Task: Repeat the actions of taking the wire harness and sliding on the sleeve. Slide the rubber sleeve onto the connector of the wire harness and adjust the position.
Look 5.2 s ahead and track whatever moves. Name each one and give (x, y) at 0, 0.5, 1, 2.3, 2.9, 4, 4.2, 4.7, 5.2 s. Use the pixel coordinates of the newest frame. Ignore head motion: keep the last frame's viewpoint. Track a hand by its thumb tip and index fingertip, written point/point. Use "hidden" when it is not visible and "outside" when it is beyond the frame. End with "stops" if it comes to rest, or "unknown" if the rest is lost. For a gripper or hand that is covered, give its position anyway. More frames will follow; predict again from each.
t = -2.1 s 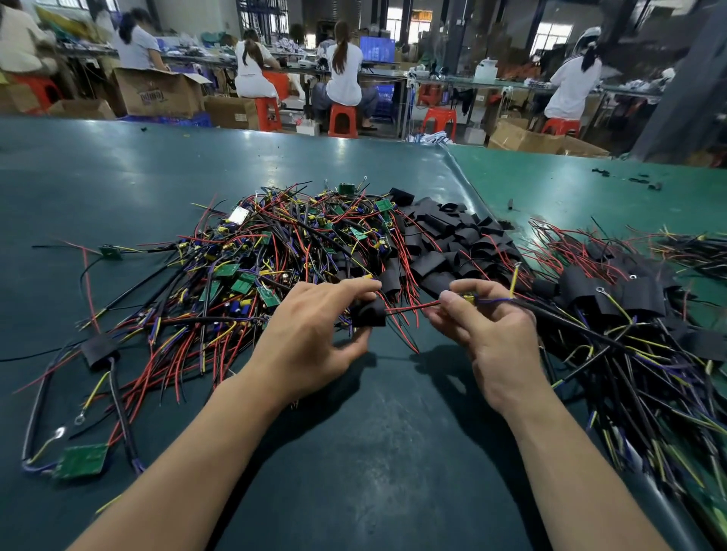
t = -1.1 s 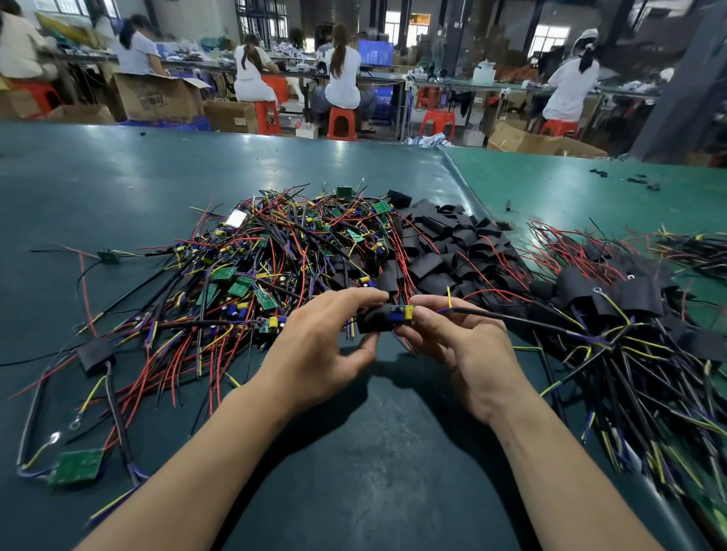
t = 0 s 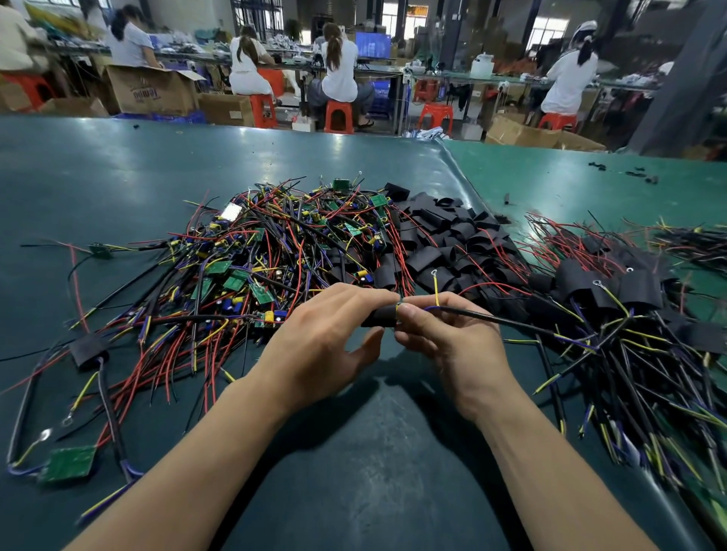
wire harness with small circuit board: hidden hidden hidden hidden (396, 333) (477, 292) (475, 289) (484, 295) (477, 304)
black rubber sleeve: hidden hidden hidden hidden hidden (386, 357) (382, 345) (338, 281) (326, 279)
left hand: (378, 327)/(391, 294) (376, 318)/(388, 282) (377, 320)/(390, 280) (309, 295)/(309, 283) (404, 335)/(413, 310) (419, 366)/(410, 347) (401, 354)/(399, 329) (347, 289)/(330, 253) (346, 286)/(327, 253)
right hand: (400, 312)/(404, 308) (397, 312)/(394, 296) (395, 313)/(398, 303) (480, 271)/(458, 303) (409, 322)/(396, 277) (500, 268)/(463, 276) (457, 279)/(453, 274) (448, 292)/(452, 292) (441, 301)/(444, 302)

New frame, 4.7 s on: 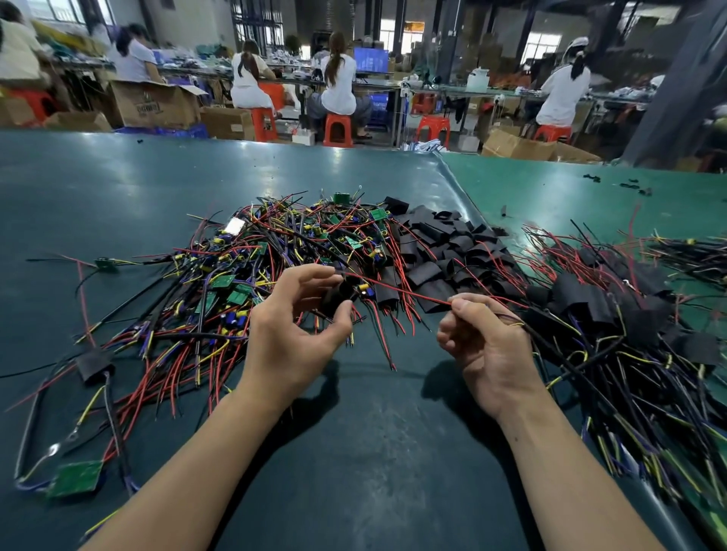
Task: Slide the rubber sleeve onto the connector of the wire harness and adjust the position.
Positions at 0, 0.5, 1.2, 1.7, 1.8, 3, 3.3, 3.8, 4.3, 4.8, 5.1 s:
wire harness with small circuit board: (483, 309) (476, 317) (425, 319) (419, 312) (405, 320) (403, 321) (405, 322) (395, 329) (387, 336) (375, 342) (376, 341)
black rubber sleeve: (340, 295) (329, 293) (363, 328) (362, 331) (363, 338) (380, 326) (383, 331) (371, 331) (361, 334) (356, 342) (362, 338)
left hand: (348, 304)/(332, 269) (348, 300)/(330, 268) (376, 341)/(379, 306) (377, 345)/(386, 300) (375, 347)/(389, 300) (387, 339)/(399, 297) (385, 348)/(402, 304) (373, 346)/(383, 299) (369, 347)/(386, 308) (357, 354)/(382, 297) (363, 349)/(389, 295)
right hand: (448, 306)/(451, 306) (441, 314)/(444, 316) (433, 320)/(409, 312) (429, 304)/(408, 308) (416, 314)/(398, 313) (415, 324)/(408, 316) (411, 327)/(407, 317) (401, 332)/(401, 326) (395, 340)/(393, 333) (377, 348)/(383, 336) (375, 345)/(384, 339)

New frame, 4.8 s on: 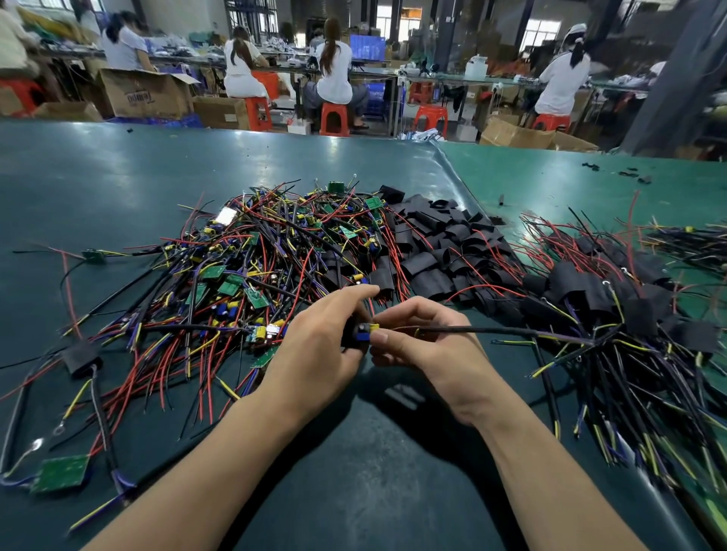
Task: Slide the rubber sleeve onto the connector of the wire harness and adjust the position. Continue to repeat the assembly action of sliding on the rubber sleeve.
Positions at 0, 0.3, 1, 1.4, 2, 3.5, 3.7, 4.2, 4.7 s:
wire harness with small circuit board: (368, 332) (369, 331) (410, 296) (402, 301) (392, 306) (405, 305) (406, 306) (411, 301) hidden
black rubber sleeve: (350, 332) (355, 328) (387, 288) (378, 290) (371, 301) (385, 304) (388, 307) (394, 299) hidden
left hand: (351, 344)/(376, 286) (357, 339)/(383, 283) (377, 305)/(364, 275) (381, 303)/(367, 277) (373, 308)/(367, 282) (398, 336)/(399, 307) (395, 338)/(407, 307) (386, 325)/(381, 282) (377, 320)/(383, 290)
right hand: (371, 338)/(376, 325) (369, 335)/(378, 328) (409, 308)/(414, 292) (393, 311)/(403, 294) (388, 314)/(390, 301) (407, 298)/(406, 297) (409, 298)/(409, 297) (400, 307)/(406, 292) (534, 272)/(534, 269)

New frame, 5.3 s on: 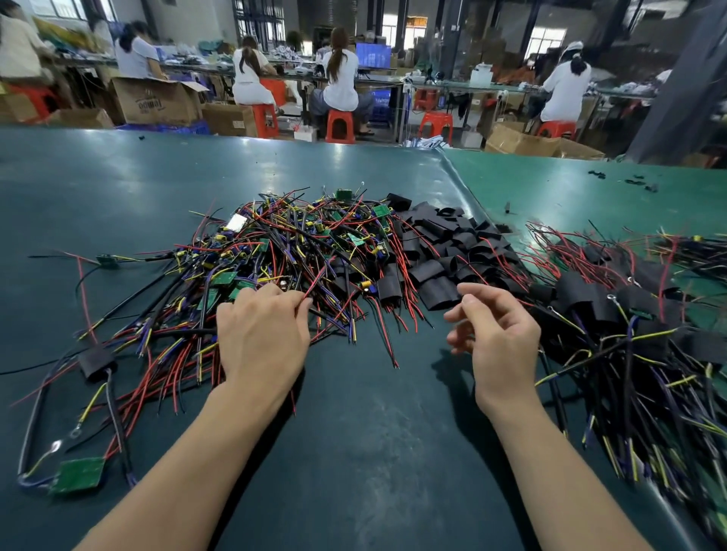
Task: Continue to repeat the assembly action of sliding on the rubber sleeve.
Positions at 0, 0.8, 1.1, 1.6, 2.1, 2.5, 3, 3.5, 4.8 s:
wire harness with small circuit board: hidden (468, 317) (480, 302) (478, 299) (482, 297) (463, 303) (503, 293) (516, 298) (413, 310)
black rubber sleeve: (438, 293) (438, 293) (438, 293) (428, 332) (418, 370) (367, 359) (366, 341) (377, 344) (387, 322)
left hand: (303, 297)/(296, 298) (406, 322)/(408, 303) (393, 334)/(395, 325) (433, 311)/(450, 291) (418, 376)/(405, 356) (385, 368)/(375, 320) (382, 351)/(379, 313) (391, 358)/(392, 317) (396, 331)/(389, 299)
right hand: (467, 299)/(458, 292) (467, 285)/(450, 264) (486, 283)/(468, 271) (488, 280)/(472, 265) (462, 298)/(463, 274) (434, 299)/(441, 288) (465, 287)/(480, 265) (481, 288)/(498, 273) (429, 304)/(425, 301)

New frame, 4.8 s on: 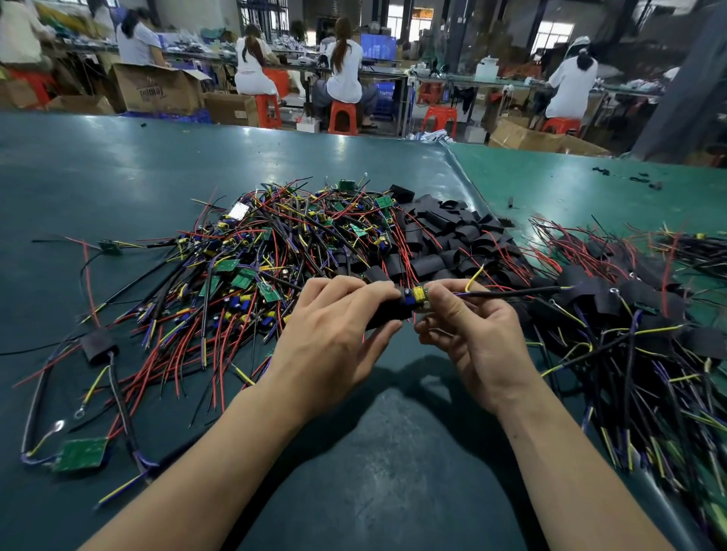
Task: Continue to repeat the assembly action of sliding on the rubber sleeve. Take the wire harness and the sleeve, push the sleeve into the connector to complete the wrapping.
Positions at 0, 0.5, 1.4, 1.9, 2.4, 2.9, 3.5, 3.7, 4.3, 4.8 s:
wire harness with small circuit board: (417, 298) (414, 304) (413, 301) (411, 306) (429, 303) (598, 282) stops
black rubber sleeve: (390, 310) (391, 308) (386, 307) (382, 319) (407, 306) (592, 268) stops
wire harness with small circuit board: hidden hidden hidden hidden hidden hidden hidden (261, 257) (453, 287) (483, 289)
left hand: (398, 320)/(392, 288) (394, 322)/(387, 310) (393, 318)/(379, 312) (399, 326)/(387, 312) (398, 326)/(393, 286) (379, 306)/(376, 272) (326, 302)/(318, 298) (356, 284)/(353, 274) (411, 350)/(407, 327) (365, 324)/(361, 324)
right hand: (432, 293)/(428, 290) (420, 298)/(421, 306) (417, 299)/(411, 309) (405, 304)/(391, 314) (413, 302)/(404, 310) (552, 279)/(538, 276) (472, 285)/(470, 273) (433, 302)/(433, 284) (496, 268)/(460, 282) (472, 277)/(482, 278)

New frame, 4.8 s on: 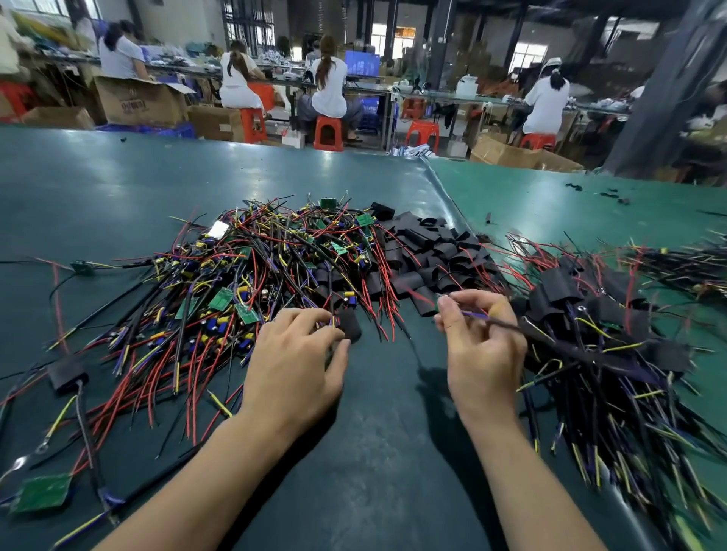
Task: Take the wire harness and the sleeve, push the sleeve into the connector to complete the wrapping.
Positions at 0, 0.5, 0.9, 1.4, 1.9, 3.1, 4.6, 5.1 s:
wire harness with small circuit board: (457, 309) (476, 294) (486, 299) (472, 298) (461, 319) (428, 326) (391, 330) (397, 334)
black rubber sleeve: hidden hidden hidden (344, 318) (326, 324) (346, 333) (366, 338) (369, 344)
left hand: (343, 344)/(339, 345) (414, 296)/(414, 287) (409, 288)/(412, 266) (350, 333)/(354, 289) (329, 338)/(332, 293) (348, 350)/(355, 300) (370, 355)/(383, 314) (374, 359)/(388, 317)
right hand: (447, 297)/(455, 299) (477, 298)/(492, 290) (483, 298)/(491, 292) (455, 299)/(477, 287) (434, 312)/(442, 299) (425, 313)/(416, 306) (392, 325)/(397, 327) (401, 324)/(397, 327)

